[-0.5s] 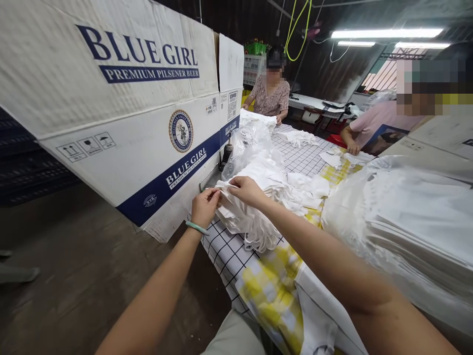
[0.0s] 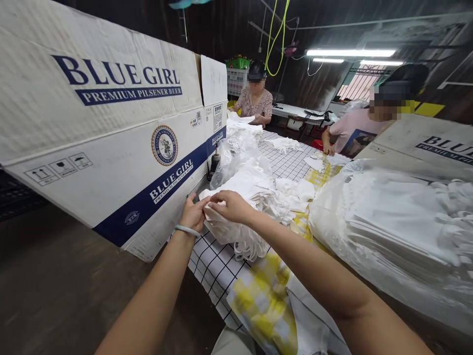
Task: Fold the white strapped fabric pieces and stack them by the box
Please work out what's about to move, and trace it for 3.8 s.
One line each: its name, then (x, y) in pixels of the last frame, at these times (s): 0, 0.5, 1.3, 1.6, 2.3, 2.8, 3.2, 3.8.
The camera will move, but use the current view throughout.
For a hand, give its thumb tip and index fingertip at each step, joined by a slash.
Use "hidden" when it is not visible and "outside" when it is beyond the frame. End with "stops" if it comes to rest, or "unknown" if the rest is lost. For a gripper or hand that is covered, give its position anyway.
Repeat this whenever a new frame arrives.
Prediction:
white strapped fabric piece: (236, 197) (240, 162) (322, 189) (363, 345) (331, 318) (324, 312) (316, 303) (321, 305)
left hand: (212, 195)/(200, 190) (256, 146)/(258, 123) unknown
right hand: (212, 203)/(212, 204) (262, 160)/(259, 132) unknown

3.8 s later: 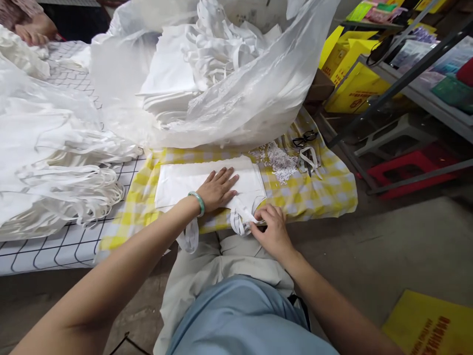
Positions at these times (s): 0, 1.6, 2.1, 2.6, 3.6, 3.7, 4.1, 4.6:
white strapped fabric piece: (210, 187) (168, 220) stops
white scalloped fabric piece: hidden (77, 74) (99, 90) outside outside outside outside outside
left hand: (235, 191)/(238, 176) (61, 71)/(61, 76) (71, 48)/(75, 61) unknown

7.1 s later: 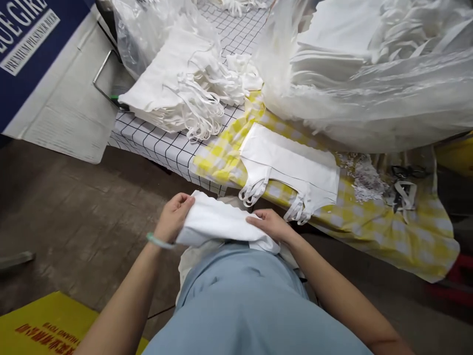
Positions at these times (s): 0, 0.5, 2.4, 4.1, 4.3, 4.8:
left hand: (198, 198)/(193, 203) (202, 195)/(199, 199) (228, 138)/(227, 121) (266, 155)/(270, 142) (263, 153)/(269, 143) (274, 148)/(278, 147)

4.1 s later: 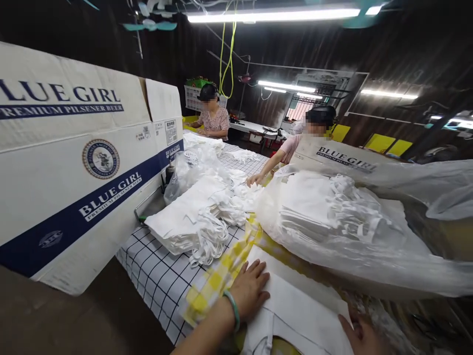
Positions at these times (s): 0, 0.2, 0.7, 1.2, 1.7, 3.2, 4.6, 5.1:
white strapped fabric piece: (296, 308) (296, 308) (303, 309) (309, 315) (310, 309) (307, 319) (295, 318) (282, 309)
left hand: (268, 297)/(271, 277) (265, 292)/(270, 276) (276, 286)/(280, 281) (298, 306)/(299, 297) (328, 308)/(319, 308) (302, 290)/(295, 292) (275, 282)/(274, 276) (268, 271)/(275, 276)
right hand: (342, 316)/(346, 320) (345, 314)/(348, 320) (375, 343)/(368, 337) (363, 341)/(360, 325) (345, 347)/(338, 324) (322, 305)/(318, 290) (328, 305)/(328, 278) (344, 309)/(337, 301)

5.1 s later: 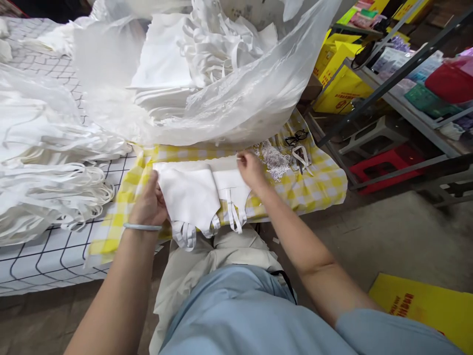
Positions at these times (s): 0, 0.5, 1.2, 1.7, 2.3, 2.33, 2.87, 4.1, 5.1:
white strapped fabric piece: (190, 194) (189, 198) (187, 204) (192, 197) (200, 188) (199, 186) (208, 184) (207, 189) hidden
right hand: (235, 163)/(231, 160) (245, 166)/(248, 167) (166, 177)/(168, 169) (243, 252)/(233, 243) (246, 153)/(230, 160) (248, 153)/(232, 161) (234, 163)/(236, 161) (234, 177)/(236, 171) unknown

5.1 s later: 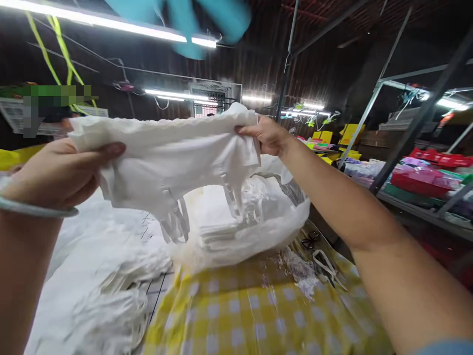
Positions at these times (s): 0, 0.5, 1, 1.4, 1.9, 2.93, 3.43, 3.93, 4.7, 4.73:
white strapped fabric piece: (181, 163) (228, 141) (219, 199) (223, 197) (224, 191) (228, 200) stops
thick pile of white strapped fabric: (89, 291) (89, 291) (89, 291) (89, 291) (89, 291) (89, 291) (66, 311) (70, 313) (53, 320) (52, 322)
left hand: (128, 149)/(134, 137) (206, 165)/(211, 171) unknown
right hand: (236, 127)/(235, 120) (244, 103)/(242, 106) (223, 174)/(220, 176) (213, 174)/(217, 175) (212, 170)/(214, 169) (187, 187)/(190, 193) (93, 240)/(107, 229) (82, 253)/(101, 236) (89, 244)/(88, 241) (91, 245)/(88, 243)

